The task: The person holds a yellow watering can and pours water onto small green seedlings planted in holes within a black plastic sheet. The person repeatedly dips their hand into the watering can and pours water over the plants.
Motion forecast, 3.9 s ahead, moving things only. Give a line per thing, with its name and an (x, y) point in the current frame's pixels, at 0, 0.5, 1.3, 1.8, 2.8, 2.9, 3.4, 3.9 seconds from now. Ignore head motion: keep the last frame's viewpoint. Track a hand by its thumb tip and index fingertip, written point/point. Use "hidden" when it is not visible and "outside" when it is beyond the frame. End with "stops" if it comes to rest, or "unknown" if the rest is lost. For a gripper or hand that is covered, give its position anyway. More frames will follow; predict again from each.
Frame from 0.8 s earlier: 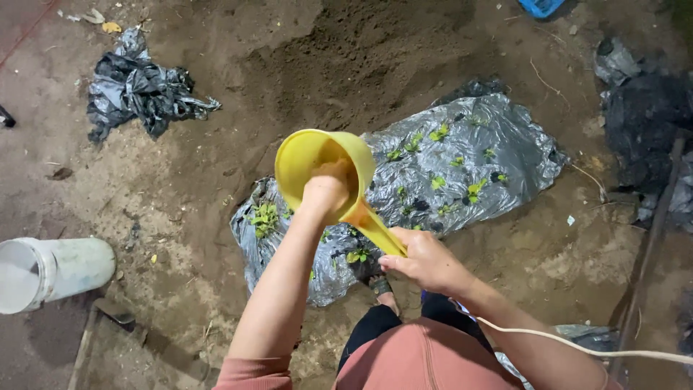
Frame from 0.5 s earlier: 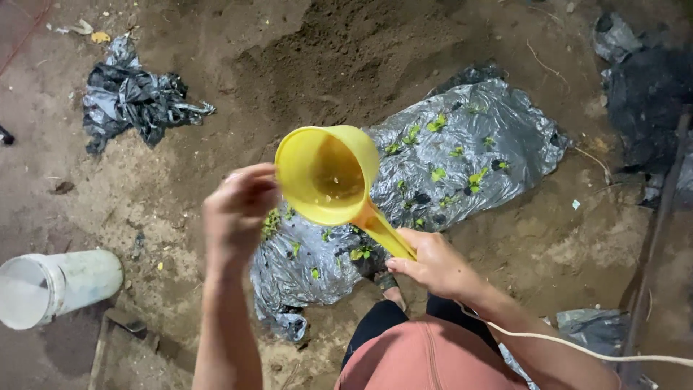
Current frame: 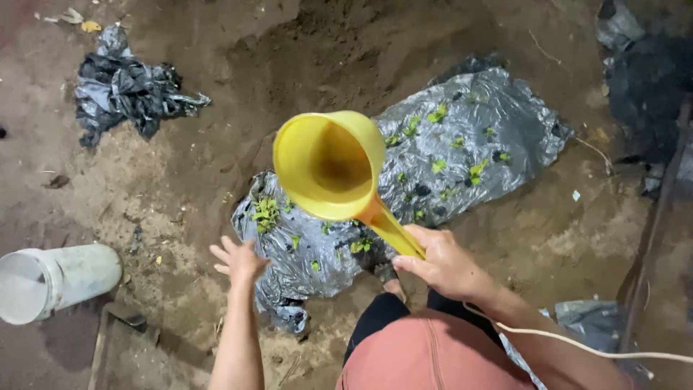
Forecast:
yellow plastic water dipper: (336, 173) (319, 194) (311, 213) (340, 192) (352, 197) (351, 197) (336, 190) (345, 182)
left hand: (270, 259)/(253, 233) (327, 199)/(331, 193) (330, 213)/(328, 207) (236, 206)/(235, 205) (364, 204)/(362, 191) (365, 205)/(360, 196) (356, 194)/(351, 193) (359, 181)/(358, 179)
right hand: (397, 262)/(400, 252) (388, 274)/(384, 256) (374, 282)/(368, 258) (394, 269)/(390, 244) (405, 281)/(401, 257) (404, 280)/(400, 254) (391, 274)/(387, 249) (405, 262)/(398, 236)

